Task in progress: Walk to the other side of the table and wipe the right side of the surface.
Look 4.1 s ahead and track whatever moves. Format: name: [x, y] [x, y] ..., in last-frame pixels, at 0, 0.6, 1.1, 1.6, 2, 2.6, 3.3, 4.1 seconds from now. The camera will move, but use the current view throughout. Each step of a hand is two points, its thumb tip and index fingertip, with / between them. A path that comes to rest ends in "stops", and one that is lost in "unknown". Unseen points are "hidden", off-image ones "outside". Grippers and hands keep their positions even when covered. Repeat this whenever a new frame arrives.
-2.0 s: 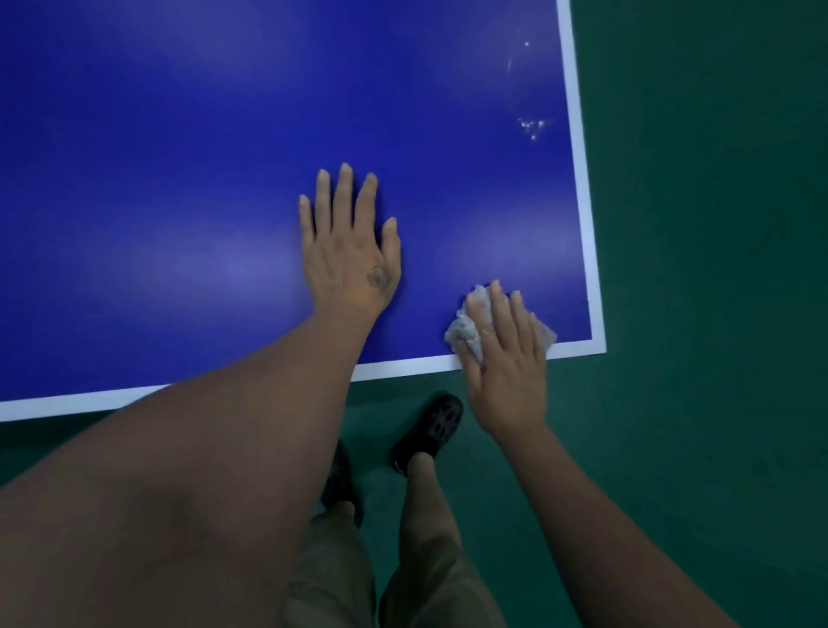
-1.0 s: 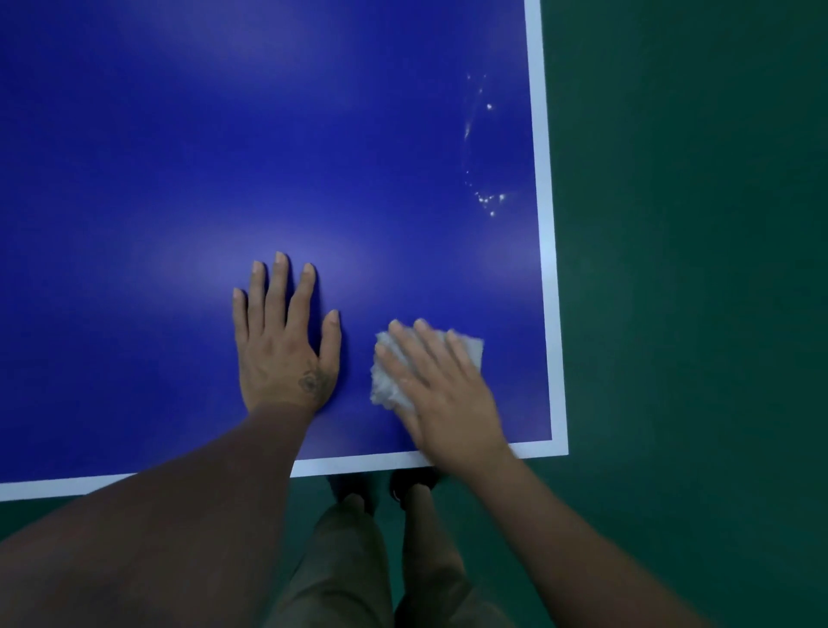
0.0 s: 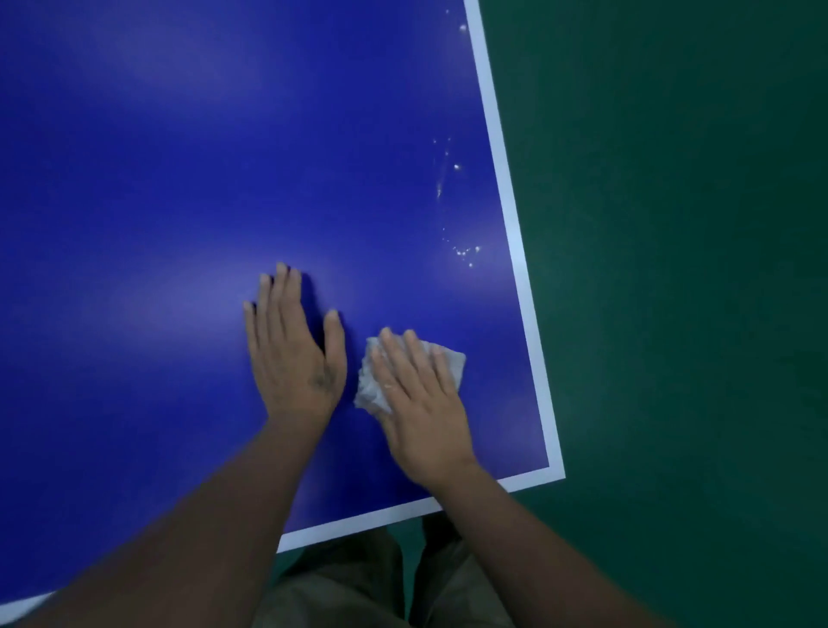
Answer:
pale blue-gray cleaning cloth: [408, 375] [430, 329] [423, 306] [425, 283] [493, 169] [467, 150] [425, 133] outside
left hand: [323, 310]/[285, 273] [336, 221]/[296, 180] [335, 219]/[296, 178] [336, 221]/[295, 180] [335, 220]/[296, 178] [346, 131]/[296, 97] stops
right hand: [383, 394]/[383, 340] [410, 347]/[402, 296] [403, 329]/[390, 276] [405, 308]/[403, 249] [470, 166]/[490, 127] [441, 158]/[453, 108] [401, 155]/[400, 102] outside

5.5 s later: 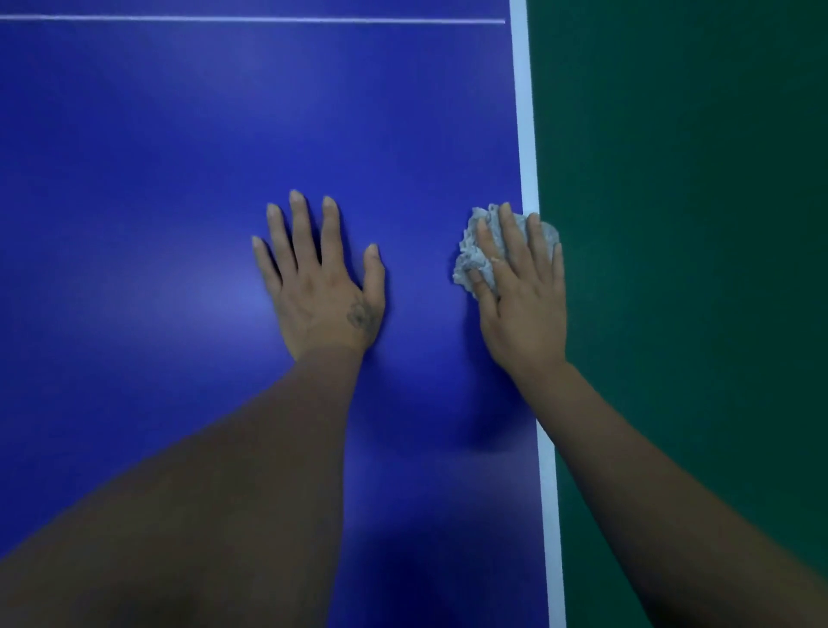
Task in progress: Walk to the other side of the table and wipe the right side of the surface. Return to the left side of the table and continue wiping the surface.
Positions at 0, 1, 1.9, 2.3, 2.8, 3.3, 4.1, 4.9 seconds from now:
pale blue-gray cleaning cloth: [503, 250] [510, 498] outside outside outside outside outside outside
left hand: [367, 248]/[317, 200] [330, 580]/[323, 525] outside outside outside outside outside outside
right hand: [483, 268]/[489, 219] [477, 505]/[495, 457] outside outside outside outside outside outside

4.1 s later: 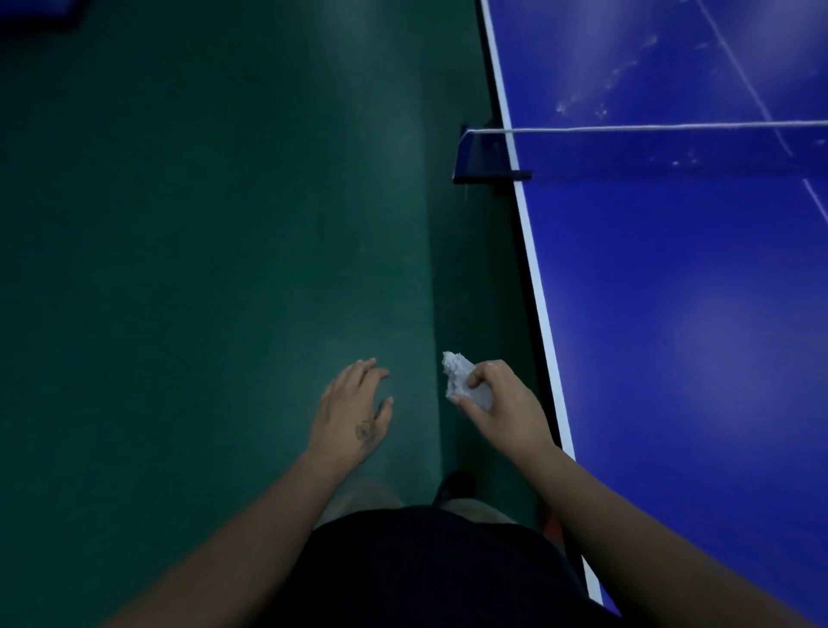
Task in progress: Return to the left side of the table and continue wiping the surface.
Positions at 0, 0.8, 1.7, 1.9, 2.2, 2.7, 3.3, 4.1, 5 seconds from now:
pale blue-gray cleaning cloth: [466, 381] [387, 235] [422, 112] [431, 98] [438, 79] [460, 68] [517, 87] [545, 92] [585, 97]
left hand: [386, 399]/[382, 375] [316, 249]/[315, 240] [375, 129]/[372, 132] [387, 112]/[384, 116] [399, 89]/[399, 92] [416, 51]/[420, 57] [482, 59]/[490, 63] [549, 85]/[548, 92] [583, 90]/[585, 81]
right hand: [454, 398]/[473, 388] [379, 248]/[392, 239] [414, 120]/[427, 115] [422, 105]/[435, 101] [430, 82]/[442, 82] [453, 67]/[462, 71] [511, 87]/[518, 90] [536, 103]/[539, 95] [580, 109]/[603, 109]

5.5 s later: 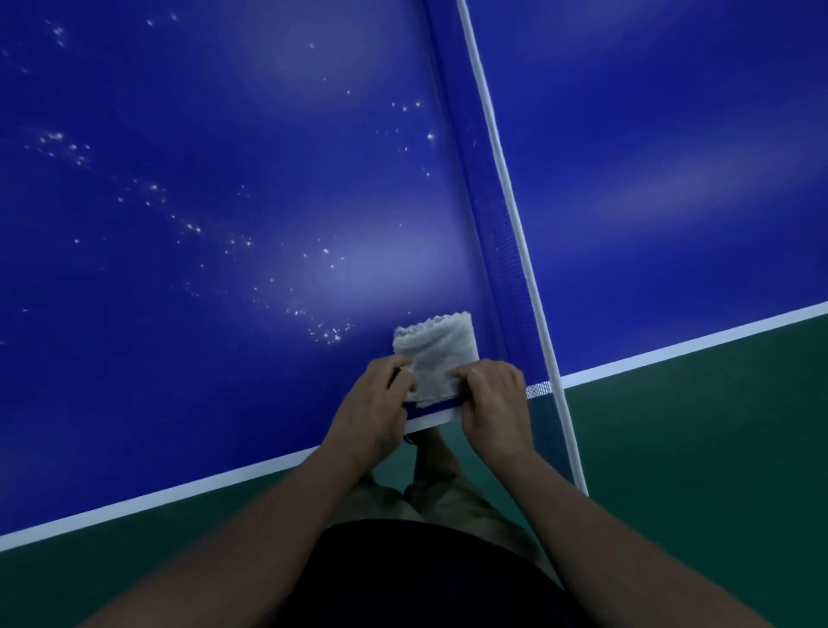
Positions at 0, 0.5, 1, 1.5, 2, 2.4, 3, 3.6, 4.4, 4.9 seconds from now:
pale blue-gray cleaning cloth: [436, 357] [433, 357] [428, 249] [422, 163] [398, 109] [372, 65] [369, 30] outside [342, 55] [254, 41]
left hand: [394, 408]/[407, 391] [470, 362]/[468, 318] [464, 245]/[451, 202] [460, 166]/[447, 122] [436, 109]/[422, 62] [410, 64]/[396, 18] [404, 33]/outside outside [376, 55]/[370, 18] [287, 39]/[262, 10]
right hand: [475, 397]/[458, 375] [477, 362]/[480, 334] [471, 351]/[486, 325] [439, 296]/[460, 263] [434, 245]/[456, 212] [407, 188]/[433, 155] [395, 121]/[423, 91] stops

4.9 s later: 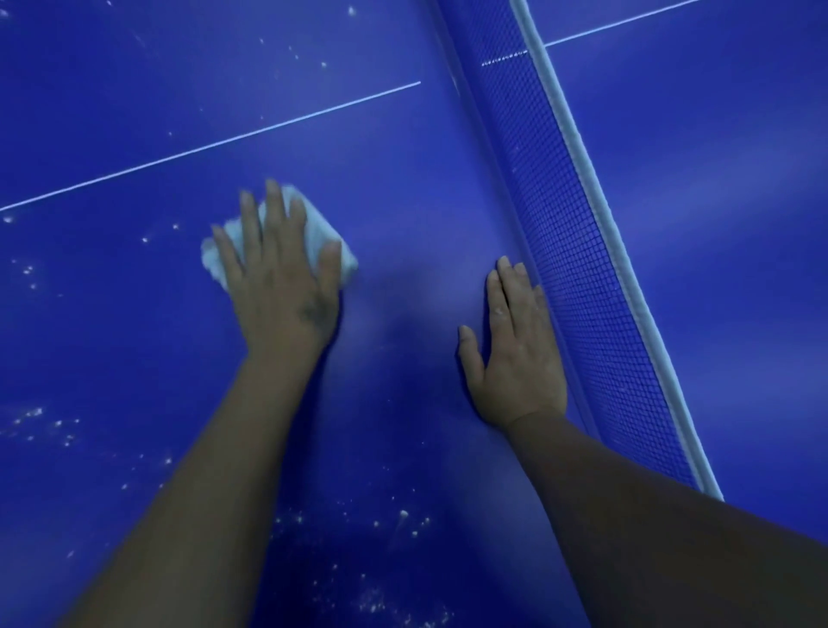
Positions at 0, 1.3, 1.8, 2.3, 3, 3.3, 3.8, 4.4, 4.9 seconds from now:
pale blue-gray cleaning cloth: [279, 246] [379, 265] [283, 353] [312, 402] [424, 492] [430, 438] [283, 298] [286, 447] [404, 415]
left hand: [324, 239]/[286, 201] [428, 274]/[407, 216] [322, 347]/[272, 304] [353, 398]/[299, 360] [470, 495]/[436, 440] [477, 442]/[439, 388] [322, 296]/[278, 254] [322, 436]/[266, 400] [447, 413]/[400, 368]
right hand: [472, 321]/[507, 273] [476, 323]/[505, 272] [477, 321]/[506, 271] [475, 323]/[506, 271] [516, 441]/[524, 393] stops

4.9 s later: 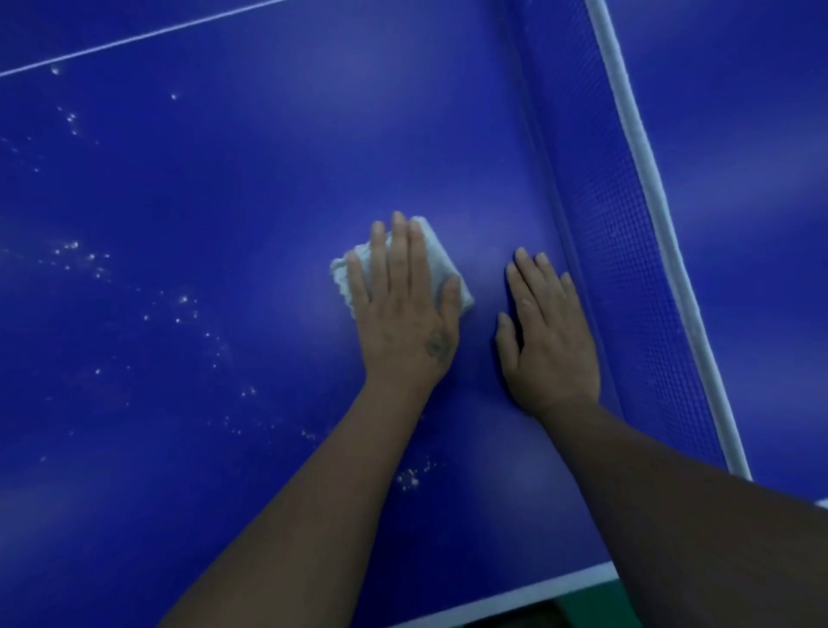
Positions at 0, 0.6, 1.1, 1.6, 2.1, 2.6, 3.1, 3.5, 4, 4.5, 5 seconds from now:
pale blue-gray cleaning cloth: [402, 274] [448, 405] [359, 314] [332, 456] [385, 404] [476, 556] [488, 530] [388, 580] [454, 596] [348, 575] [438, 562]
left hand: [444, 275]/[402, 228] [491, 415]/[466, 356] [401, 316]/[363, 267] [367, 444]/[314, 410] [424, 394]/[371, 357] [520, 553]/[485, 505] [531, 535]/[504, 483] [422, 573]/[377, 528] [495, 593]/[454, 545] [381, 565]/[330, 529] [474, 554]/[430, 512]
right hand: [510, 309]/[523, 262] [537, 412]/[550, 368] [537, 410]/[551, 367] [538, 412]/[551, 365] [537, 410]/[551, 367] [567, 471]/[578, 427] [551, 488]/[574, 435] stops

